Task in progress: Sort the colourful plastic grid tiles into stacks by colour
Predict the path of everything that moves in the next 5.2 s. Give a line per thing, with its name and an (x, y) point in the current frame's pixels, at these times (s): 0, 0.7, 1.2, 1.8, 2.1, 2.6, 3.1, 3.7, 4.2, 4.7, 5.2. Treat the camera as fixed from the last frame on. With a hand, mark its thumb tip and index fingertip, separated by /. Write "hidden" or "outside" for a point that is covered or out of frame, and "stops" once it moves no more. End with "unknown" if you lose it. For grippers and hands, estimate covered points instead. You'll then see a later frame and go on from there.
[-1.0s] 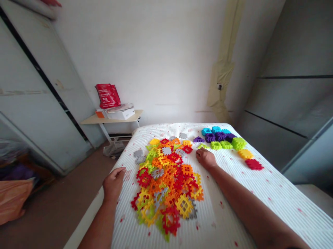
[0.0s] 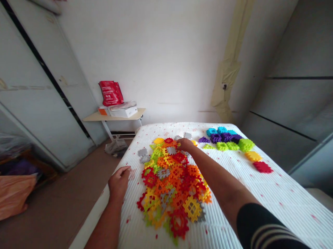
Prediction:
lime green triangular tile: hidden hidden (222, 170) (213, 150) (210, 145) stops
left hand: (129, 169)/(130, 167) (130, 169)/(130, 167) (130, 169)/(129, 168) (131, 169)/(130, 168) (131, 169)/(129, 168) (131, 169)/(130, 168) (130, 169)/(129, 168) (130, 169)/(130, 168) (130, 169)/(131, 168) (150, 148)/(152, 145) (154, 149)/(154, 144)
right hand: (177, 150)/(177, 144) (223, 158)/(221, 157) (230, 166)/(221, 165) (220, 152)/(216, 149) (215, 144)/(211, 142) (215, 146)/(211, 145) (214, 147)/(211, 146) (214, 146)/(211, 147) (214, 149)/(210, 146) (218, 167)/(214, 168) (218, 167)/(215, 170)

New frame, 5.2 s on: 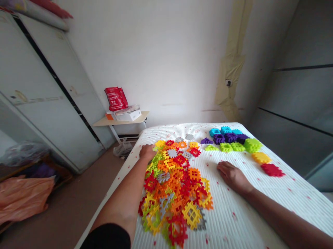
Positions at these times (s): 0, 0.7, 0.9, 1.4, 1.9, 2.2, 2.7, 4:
lime green triangular tile: (155, 149) (158, 160) (169, 167) (171, 169) (173, 168) (197, 149) (208, 145) (208, 146)
left hand: (156, 152)/(155, 147) (162, 162)/(160, 157) (164, 165)/(165, 161) (165, 168)/(165, 160) (168, 168)/(164, 157) (164, 166)/(156, 156) (163, 166)/(159, 158) (163, 166)/(159, 158)
right hand: (220, 170)/(218, 173) (220, 170)/(218, 173) (218, 168)/(215, 169) (173, 174)/(172, 167) (174, 174)/(174, 168) (197, 153)/(195, 146) (213, 147)/(210, 142) (213, 146)/(210, 142)

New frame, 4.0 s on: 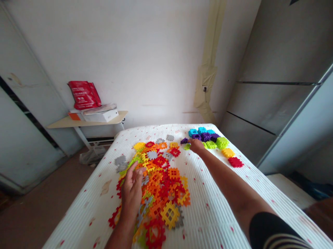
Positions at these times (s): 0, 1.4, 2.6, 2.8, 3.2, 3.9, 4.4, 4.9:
lime green square window tile: hidden hidden hidden hidden (136, 161) (166, 173) (183, 182) (190, 172)
lime green square frame tile: hidden hidden hidden hidden (133, 167) (161, 178) (176, 187) (171, 186)
right hand: (191, 145)/(189, 142) (191, 147)/(188, 143) (194, 171)/(191, 173) (194, 171)/(191, 174) (194, 171)/(191, 174) (191, 169)/(189, 170) (185, 184)/(180, 177) (192, 171)/(191, 168)

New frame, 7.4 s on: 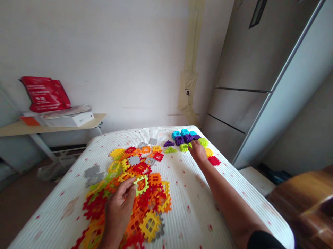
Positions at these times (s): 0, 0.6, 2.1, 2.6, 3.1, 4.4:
lime green square frame tile: (142, 185) (139, 183) (184, 146) stops
left hand: (136, 186)/(134, 179) (134, 185)/(132, 182) (133, 185)/(132, 182) (133, 185)/(132, 183) (82, 189)/(85, 185) (93, 186)/(94, 182)
right hand: (189, 147)/(190, 146) (150, 188)/(149, 177) (182, 147)/(187, 148) (181, 147)/(187, 148) (170, 159)/(173, 161) (169, 161)/(171, 164)

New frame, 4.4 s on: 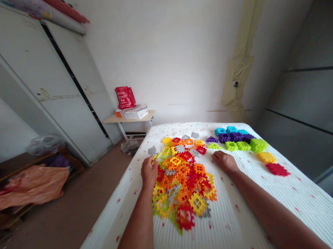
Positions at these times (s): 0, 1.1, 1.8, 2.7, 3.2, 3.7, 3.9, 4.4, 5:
lime green triangular tile: (155, 158) (174, 176) (211, 156) (216, 143) stops
left hand: (155, 160)/(155, 157) (173, 168)/(175, 163) (163, 162)/(162, 159) (163, 161)/(162, 159) (164, 161)/(163, 159) (164, 161)/(163, 159) (164, 161)/(163, 159) (150, 160)/(150, 157) (158, 164)/(158, 160)
right hand: (213, 155)/(214, 159) (182, 174)/(179, 173) (216, 155)/(214, 153) (222, 147)/(218, 144) (221, 145)/(218, 145) (219, 144)/(217, 145) (219, 144)/(217, 145) (213, 150)/(212, 152) (209, 161)/(209, 164)

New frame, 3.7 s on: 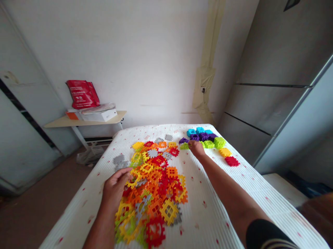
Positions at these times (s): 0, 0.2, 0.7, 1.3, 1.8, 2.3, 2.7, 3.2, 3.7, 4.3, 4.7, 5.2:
lime green square frame tile: hidden hidden hidden hidden (130, 174) (132, 171) (130, 170) (128, 172) (144, 172) (141, 169) (182, 161) (187, 162)
lime green square lattice tile: hidden hidden hidden hidden hidden (136, 163) (135, 162) (143, 169) (141, 169) (137, 172) (145, 173) (146, 173)
left hand: (131, 172)/(131, 169) (131, 172)/(131, 168) (113, 173)/(114, 169) (125, 176)/(126, 170) (128, 179)/(129, 169) (126, 173)/(125, 168) (125, 169)/(122, 168) (127, 170)/(127, 168) (138, 173)/(134, 172) (140, 174)/(137, 171) (139, 171)/(138, 169) (138, 172)/(137, 168)
right hand: (191, 145)/(189, 146) (190, 145)/(189, 146) (185, 151)/(184, 153) (181, 162)/(181, 166) (181, 163)/(181, 166) (182, 162)/(181, 165) (182, 162)/(181, 165) (182, 162)/(181, 166) (155, 174)/(152, 173) (149, 170)/(145, 170) (184, 156)/(182, 157) (188, 160)/(192, 158)

